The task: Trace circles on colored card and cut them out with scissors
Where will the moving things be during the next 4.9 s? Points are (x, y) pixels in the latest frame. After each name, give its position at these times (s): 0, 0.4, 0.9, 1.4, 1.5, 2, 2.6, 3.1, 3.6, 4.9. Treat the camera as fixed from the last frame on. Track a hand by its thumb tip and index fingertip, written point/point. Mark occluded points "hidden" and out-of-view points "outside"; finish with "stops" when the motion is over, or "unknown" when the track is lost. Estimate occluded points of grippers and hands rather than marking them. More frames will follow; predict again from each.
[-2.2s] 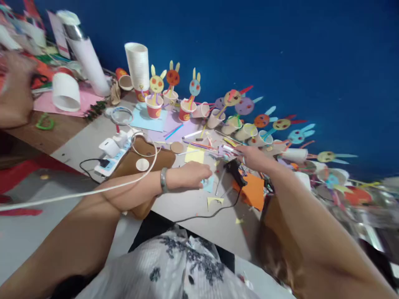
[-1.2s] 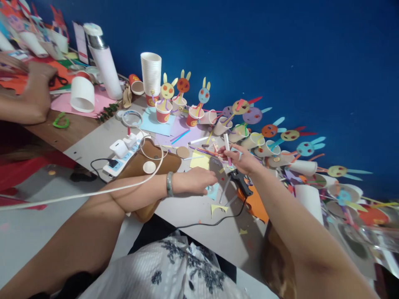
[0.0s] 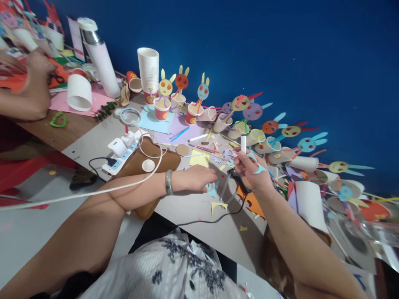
white marker pen: (244, 146) (241, 157) (241, 161) (232, 177) (229, 180) (228, 183) (232, 181) (235, 178) (238, 169) (233, 143)
pink marker cap: hidden (231, 173) (230, 177) (227, 195) (227, 199) (227, 202) (229, 199) (230, 196) (226, 183) hidden
small light blue paper scrap: (259, 169) (256, 172) (263, 176) (253, 190) (250, 192) (247, 192) (254, 191) (258, 189) (261, 180) hidden
left hand: (206, 189)/(210, 183) (206, 188)/(211, 183) (206, 189)/(211, 183) (206, 190)/(214, 180) (206, 190)/(214, 180) (205, 189)/(214, 180) (205, 189)/(213, 181) (205, 189)/(211, 181) (227, 193)/(220, 183) unknown
right hand: (236, 150)/(234, 152) (235, 155)/(232, 156) (236, 160)/(237, 167) (227, 174)/(225, 183) (225, 175)/(224, 185) (223, 177)/(218, 189) (227, 174)/(225, 187) (231, 172)/(228, 182) (235, 161)/(231, 171) (227, 148)/(233, 150)

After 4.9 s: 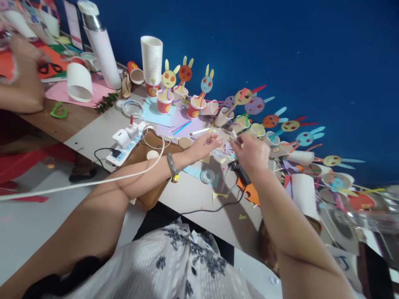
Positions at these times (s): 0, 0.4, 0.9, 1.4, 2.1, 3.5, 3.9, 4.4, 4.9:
white marker pen: (235, 136) (232, 142) (263, 174) (249, 191) (238, 186) (233, 187) (228, 194) (223, 196) (248, 190)
right hand: (230, 141)/(235, 143) (229, 146)/(235, 147) (247, 174)/(250, 175) (239, 187)/(239, 185) (233, 183)/(232, 183) (229, 185)/(226, 184) (226, 193)/(223, 192) (221, 194)/(218, 194) (243, 189)/(240, 183)

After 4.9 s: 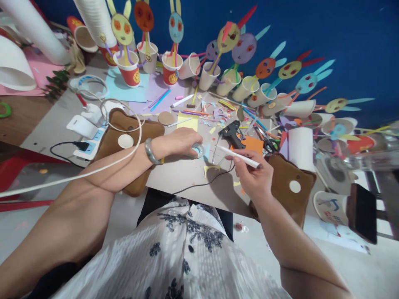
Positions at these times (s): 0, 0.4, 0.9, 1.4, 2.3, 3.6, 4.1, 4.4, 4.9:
white marker pen: (240, 157) (217, 141) (214, 141) (213, 140) (212, 139) (220, 126) (205, 127) (201, 127) (202, 127)
left hand: (196, 154)/(196, 147) (197, 154)/(197, 147) (197, 155)/(198, 147) (197, 154)/(201, 145) (192, 161)/(194, 158) (187, 164)/(202, 151) (187, 166)/(201, 148) stops
right hand: (234, 157)/(231, 152) (207, 155)/(207, 141) (201, 155)/(204, 138) (200, 154)/(203, 139) (203, 153)/(203, 139) (215, 127)/(209, 124) (201, 121)/(203, 131) (196, 122)/(201, 133) (196, 122)/(202, 133)

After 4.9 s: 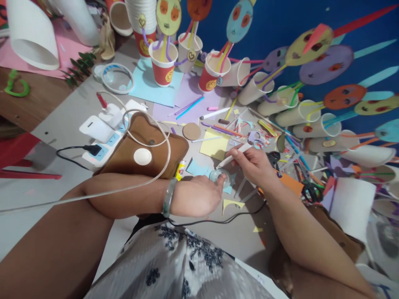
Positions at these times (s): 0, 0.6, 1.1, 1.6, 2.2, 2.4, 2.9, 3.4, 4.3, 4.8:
white marker pen: (234, 155) (244, 154) (216, 160) (212, 163) (213, 157) (217, 151) (227, 152) (223, 171) (217, 203) (225, 208)
right hand: (230, 149)/(230, 160) (240, 147)/(238, 158) (208, 161)/(211, 165) (204, 168)/(209, 171) (204, 157)/(210, 163) (207, 152)/(214, 158) (219, 150)/(221, 155) unknown

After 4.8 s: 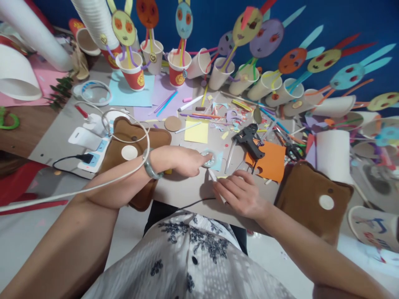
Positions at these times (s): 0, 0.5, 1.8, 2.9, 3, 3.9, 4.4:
white marker pen: (216, 184) (254, 170) (312, 154) (291, 102) (298, 107) (265, 115) (271, 101)
small clear tape roll: (208, 159) (207, 159) (261, 159) (222, 121) (218, 118) (224, 126) (230, 122)
left hand: (195, 169)/(212, 156) (198, 168)/(209, 162) (196, 151)/(200, 147) (218, 124)/(219, 124) (217, 121)/(218, 121) (226, 128)/(221, 125) (213, 109)/(213, 115)
right hand: (216, 187)/(213, 189) (242, 181)/(229, 175) (251, 169)/(276, 155) (234, 132)/(254, 109) (247, 132)/(264, 112) (218, 145)/(236, 128) (226, 134)/(242, 117)

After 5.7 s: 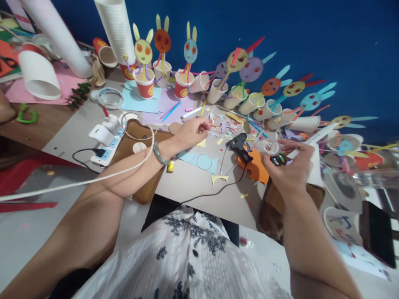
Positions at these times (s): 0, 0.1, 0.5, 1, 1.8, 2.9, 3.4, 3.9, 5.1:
white marker pen: (314, 140) (313, 139) (313, 141) (309, 142) (252, 144) (214, 154) (215, 155) (216, 155) (217, 157)
small clear tape roll: (268, 147) (268, 146) (268, 149) (267, 149) (225, 155) (195, 165) stops
light blue card strip: (198, 160) (198, 160) (200, 162) (202, 159) (205, 162) (217, 156) (217, 156) (218, 156) (214, 153)
left hand: (204, 133)/(208, 130) (203, 137)/(207, 135) (193, 156)/(192, 152) (190, 160)/(192, 154) (195, 149)/(200, 149) (198, 152)/(193, 155) (193, 157)/(193, 159) stops
right hand: (262, 155)/(284, 145) (262, 154)/(284, 144) (261, 158)/(283, 147) (263, 157)/(282, 146) (224, 163)/(234, 153) (198, 173)/(202, 166) stops

